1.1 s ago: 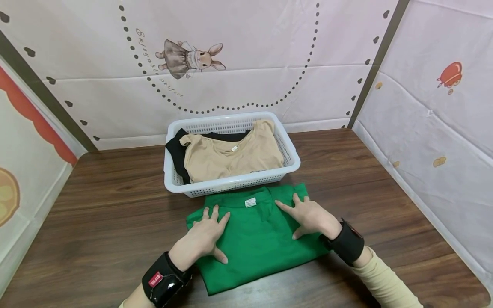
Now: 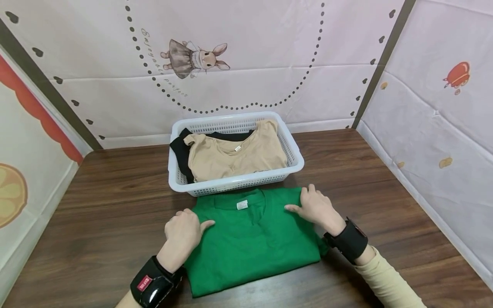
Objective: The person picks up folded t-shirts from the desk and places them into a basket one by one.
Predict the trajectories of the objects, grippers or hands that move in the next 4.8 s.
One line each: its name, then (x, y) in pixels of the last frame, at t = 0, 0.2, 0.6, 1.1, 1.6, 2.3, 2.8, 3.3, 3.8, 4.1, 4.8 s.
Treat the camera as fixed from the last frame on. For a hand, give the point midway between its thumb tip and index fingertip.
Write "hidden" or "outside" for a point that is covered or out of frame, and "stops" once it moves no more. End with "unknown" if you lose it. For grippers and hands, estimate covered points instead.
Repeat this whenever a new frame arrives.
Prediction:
folded green t-shirt: (254, 240) (254, 240) (252, 241) (251, 244) (251, 234) (248, 208) (247, 196) (244, 178) (237, 164) (234, 154) (231, 145)
left hand: (194, 221) (197, 224) (203, 228) (203, 227) (203, 227) (196, 204) (190, 193) (186, 171) (178, 155) (176, 148) (172, 134)
right hand: (283, 201) (280, 206) (274, 217) (273, 214) (278, 205) (281, 186) (283, 172) (282, 154) (278, 141) (277, 134) (273, 124)

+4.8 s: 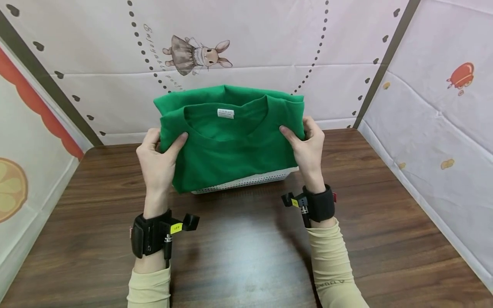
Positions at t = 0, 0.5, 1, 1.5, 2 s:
right hand: (275, 123) (277, 121) (269, 128) (265, 129) unknown

